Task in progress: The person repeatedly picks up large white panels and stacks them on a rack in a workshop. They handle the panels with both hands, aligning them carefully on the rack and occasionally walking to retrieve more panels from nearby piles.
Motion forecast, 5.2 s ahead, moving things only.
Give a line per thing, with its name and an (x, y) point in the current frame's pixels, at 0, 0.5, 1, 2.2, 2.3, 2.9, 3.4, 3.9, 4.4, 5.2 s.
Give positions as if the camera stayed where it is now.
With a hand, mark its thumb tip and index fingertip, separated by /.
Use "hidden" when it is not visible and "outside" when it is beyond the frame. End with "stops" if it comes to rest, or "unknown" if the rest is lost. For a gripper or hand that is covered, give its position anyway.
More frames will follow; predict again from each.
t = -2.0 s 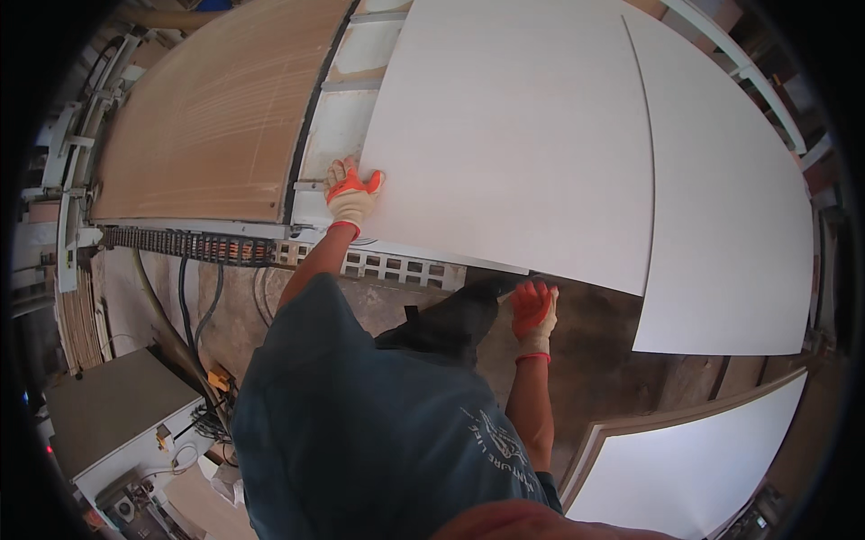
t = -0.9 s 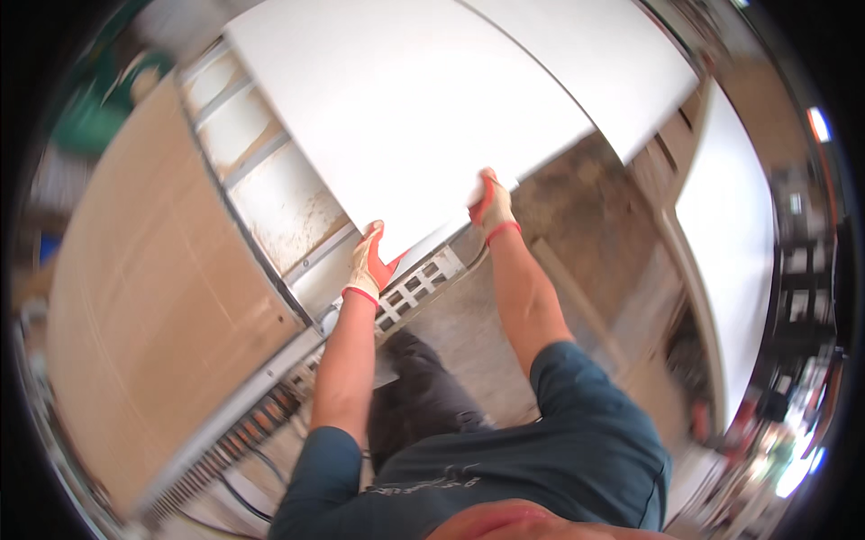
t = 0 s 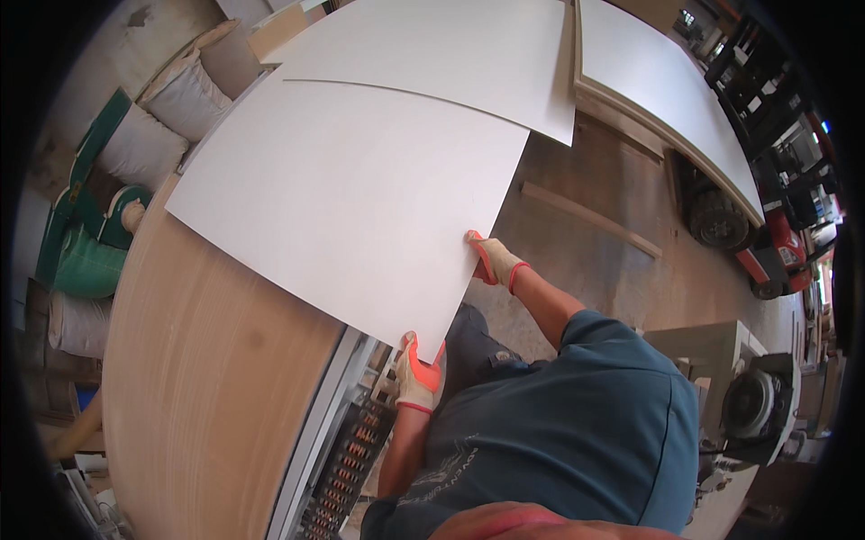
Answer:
large white panel: (358, 202) (313, 342) (289, 435) (290, 464) (283, 460) (318, 386) (360, 336) (377, 306) (366, 326) (334, 316)
large white panel: (439, 54) (414, 141) (340, 274) (436, 243) (439, 246) (428, 159) (417, 89) stops
left hand: (411, 335)/(417, 329) (373, 500)/(372, 491) outside outside/(354, 529) outside/(358, 530) (381, 529)/(384, 507) (421, 467)/(423, 448) (462, 432)/(459, 408) (476, 424)/(474, 399) (376, 479)/(372, 465)
right hand: (465, 234)/(461, 246) (514, 278)/(498, 278) (464, 397)/(472, 400) (501, 430)/(496, 431) (505, 432)/(500, 435) (529, 283)/(524, 298) (561, 208)/(564, 207) (594, 186)/(592, 197) (596, 147)/(591, 155) (582, 174)/(578, 185)

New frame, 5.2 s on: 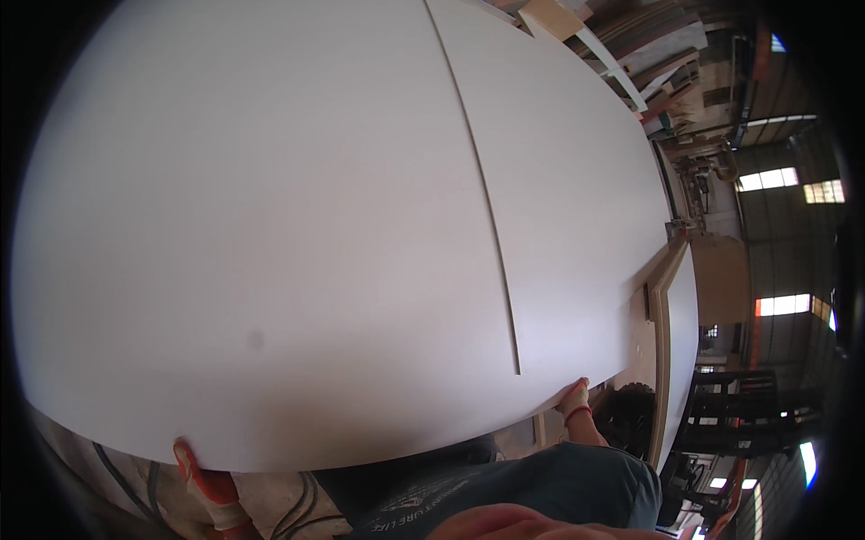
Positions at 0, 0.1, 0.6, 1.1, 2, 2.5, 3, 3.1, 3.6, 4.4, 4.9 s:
large white panel: (297, 243) (290, 230) (212, 298) (442, 290) (384, 188) (341, 175) (375, 196) (380, 206) (441, 175) (356, 190) (236, 197)
large white panel: (574, 182) (574, 182) (574, 182) (574, 182) (574, 182) (595, 191) (590, 193) (583, 193) (612, 143) stops
left hand: (179, 450)/(185, 427) (158, 446)/(160, 420) (197, 483)/(204, 449) (302, 470)/(311, 445) (309, 476)/(304, 452) (256, 397)/(251, 381) (325, 318)/(323, 331) (348, 315)/(342, 332) (583, 229)/(560, 225) (351, 446)/(345, 436) (211, 401)/(218, 393)
right hand: (584, 375)/(568, 376) (579, 379)/(562, 379) (510, 444)/(493, 436) (588, 385)/(574, 380) (590, 363)/(568, 354) (600, 319)/(589, 323) (610, 311)/(604, 313) (614, 305)/(608, 304) (574, 325)/(566, 323) (569, 332)/(560, 338) (507, 307)/(494, 318)

